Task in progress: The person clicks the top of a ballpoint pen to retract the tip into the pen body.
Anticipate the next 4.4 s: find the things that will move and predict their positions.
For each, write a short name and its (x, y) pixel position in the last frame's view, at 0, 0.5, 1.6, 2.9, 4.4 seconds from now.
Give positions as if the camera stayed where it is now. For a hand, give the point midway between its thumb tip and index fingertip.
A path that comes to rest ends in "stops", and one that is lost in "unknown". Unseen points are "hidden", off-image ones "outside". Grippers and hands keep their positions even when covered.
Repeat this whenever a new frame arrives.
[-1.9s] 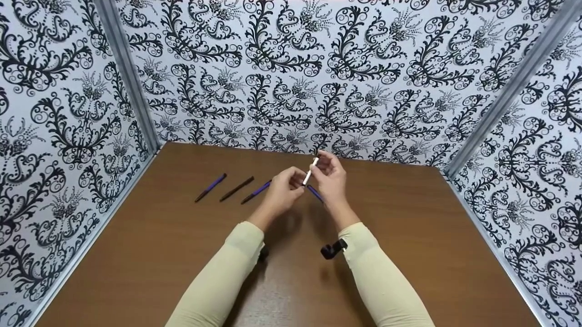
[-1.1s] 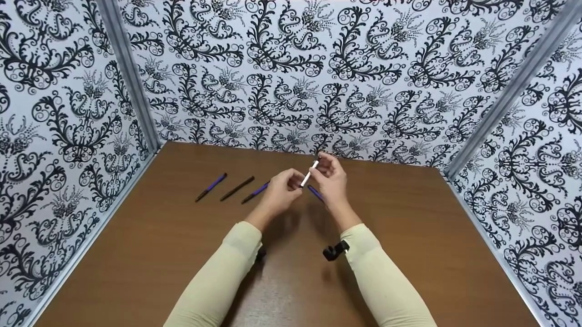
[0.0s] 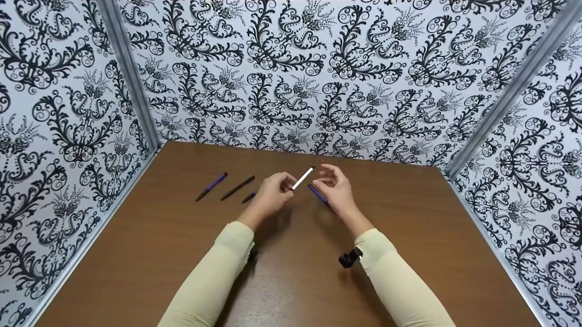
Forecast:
white and black ballpoint pen: (301, 180) (297, 183) (290, 190) (283, 193) (282, 192)
left hand: (295, 191) (291, 193) (285, 198) (278, 199) (278, 201)
right hand: (319, 176) (322, 182) (324, 189) (328, 191) (328, 193)

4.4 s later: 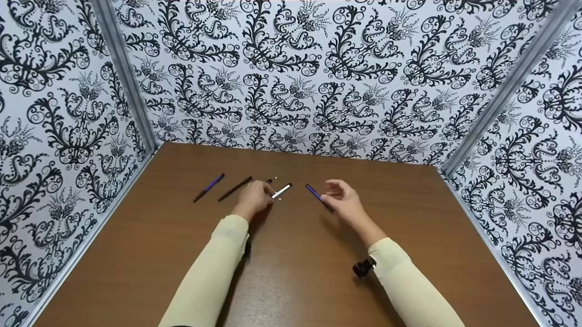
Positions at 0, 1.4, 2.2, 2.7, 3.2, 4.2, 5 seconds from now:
left hand: (276, 201) (287, 190) stops

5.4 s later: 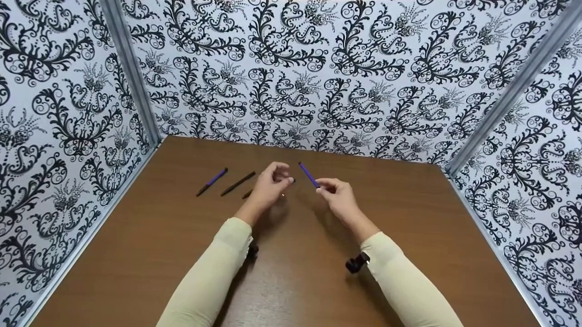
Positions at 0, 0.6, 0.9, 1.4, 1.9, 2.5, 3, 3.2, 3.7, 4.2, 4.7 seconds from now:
blue ballpoint pen: (310, 177) (302, 174) (300, 173) (298, 172) stops
left hand: (293, 176) (295, 167) (296, 165) stops
right hand: (318, 189) (309, 186) (308, 185) stops

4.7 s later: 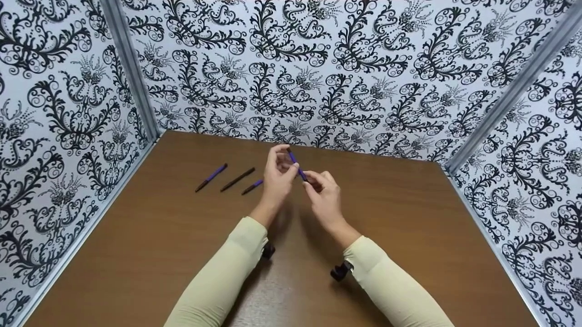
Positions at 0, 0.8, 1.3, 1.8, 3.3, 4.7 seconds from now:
blue ballpoint pen: (297, 166) (304, 169) (310, 171) (314, 177) (318, 186) (317, 188)
left hand: (295, 158) (293, 162) (288, 167) (283, 171) (276, 175) (277, 176)
right hand: (304, 181) (312, 182) (318, 184) (322, 188) (326, 195) (324, 196)

